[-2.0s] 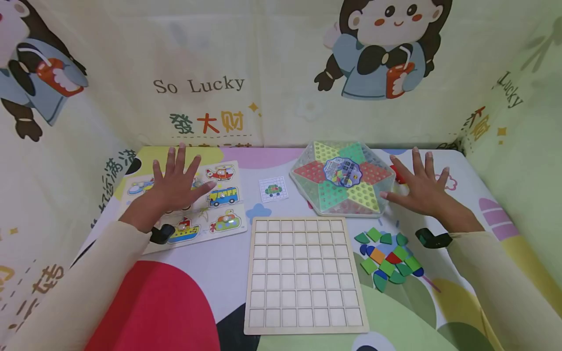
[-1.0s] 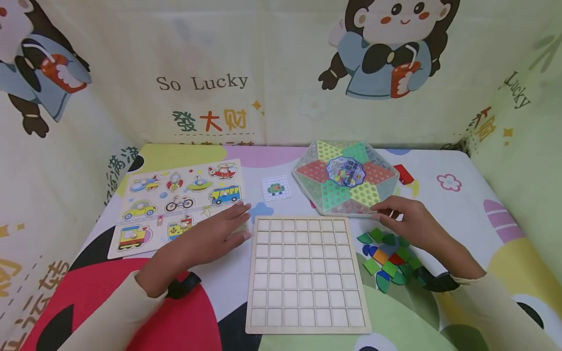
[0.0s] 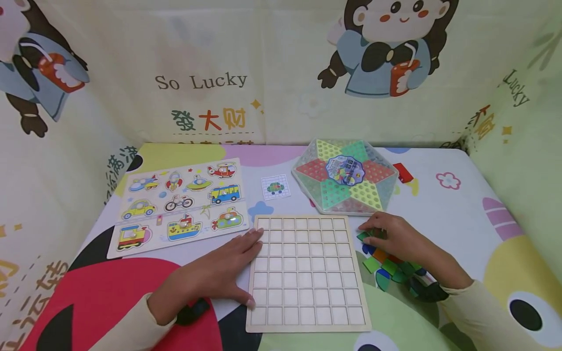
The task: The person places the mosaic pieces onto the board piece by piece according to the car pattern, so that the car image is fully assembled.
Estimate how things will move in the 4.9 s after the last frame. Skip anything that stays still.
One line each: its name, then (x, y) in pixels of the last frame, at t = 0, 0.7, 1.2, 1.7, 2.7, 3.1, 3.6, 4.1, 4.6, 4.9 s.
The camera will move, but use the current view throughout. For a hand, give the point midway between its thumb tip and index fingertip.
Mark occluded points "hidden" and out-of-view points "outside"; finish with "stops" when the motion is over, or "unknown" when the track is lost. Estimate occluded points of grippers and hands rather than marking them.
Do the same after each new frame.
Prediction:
dark green quarter-circle tile: (363, 237) (363, 235) (363, 235) (362, 233) (345, 227) (331, 229) (316, 235) (300, 241) (288, 248) (289, 249)
right hand: (364, 239) (362, 240) (362, 239) (361, 237) (346, 229) (334, 230) (317, 235) (299, 242) (288, 247) (288, 249)

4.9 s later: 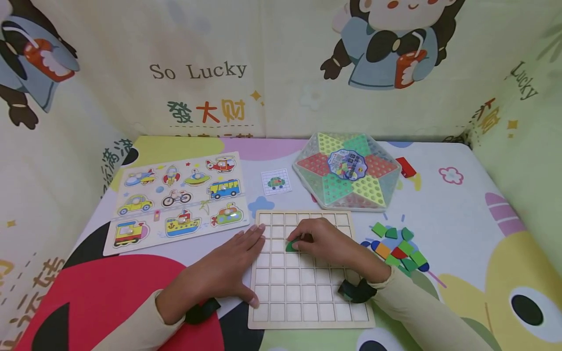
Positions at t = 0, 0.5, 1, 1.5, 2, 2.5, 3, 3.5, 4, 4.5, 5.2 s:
right hand: (290, 247) (289, 247) (289, 247) (296, 244) (309, 231) (328, 231) (351, 230) (366, 228) (376, 224) (385, 226) (377, 230)

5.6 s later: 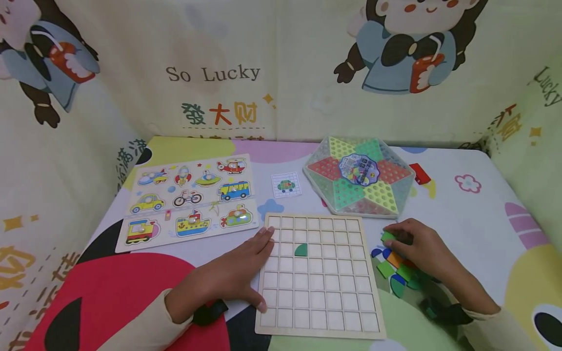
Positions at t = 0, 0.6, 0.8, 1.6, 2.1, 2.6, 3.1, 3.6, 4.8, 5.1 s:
light green square tile: (388, 237) (388, 237) (386, 236) (372, 236) (366, 234) (350, 236) (336, 238) (324, 242) (315, 251) (315, 251)
right hand: (388, 240) (387, 239) (387, 237) (373, 235) (367, 234) (351, 235) (338, 238) (325, 243) (314, 250) (315, 250)

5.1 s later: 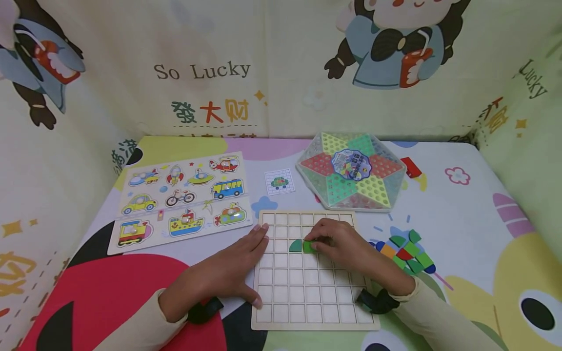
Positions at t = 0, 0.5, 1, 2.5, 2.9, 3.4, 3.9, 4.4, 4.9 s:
dark green quarter-circle tile: hidden hidden hidden hidden (395, 242) (395, 242) (392, 241) (388, 238) (379, 235)
right hand: (309, 246) (311, 245) (324, 241) (385, 236) (396, 234) (397, 239) (392, 244) (387, 241) (380, 235)

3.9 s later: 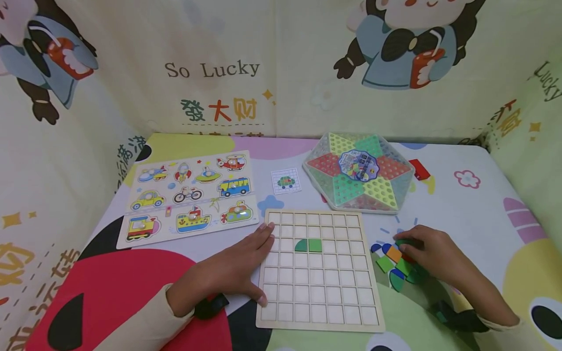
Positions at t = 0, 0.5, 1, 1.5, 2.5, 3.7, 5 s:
dark green quarter-circle tile: (400, 243) (395, 240) (386, 237) (375, 234) (347, 237) (327, 246) (329, 246)
right hand: (399, 246) (394, 243) (387, 237) (375, 236) (349, 239) (326, 246) (342, 243)

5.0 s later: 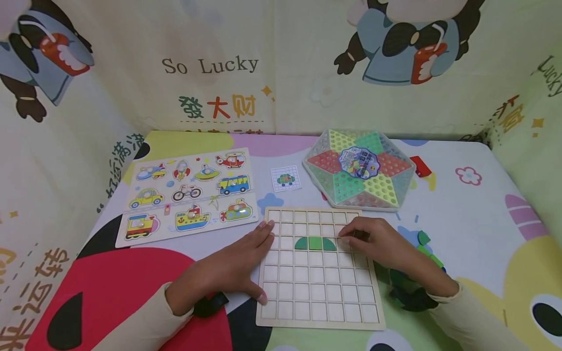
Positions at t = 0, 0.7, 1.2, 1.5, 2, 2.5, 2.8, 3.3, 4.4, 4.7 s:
dark green quarter-circle tile: (423, 238) (423, 238) (423, 238) (423, 238) (423, 238) (423, 238) (423, 238) (421, 239) (417, 239) (413, 233)
right hand: (342, 242) (373, 239) (393, 238) (402, 239) (418, 235) (428, 231) (424, 235) (421, 239) (415, 241) (413, 235)

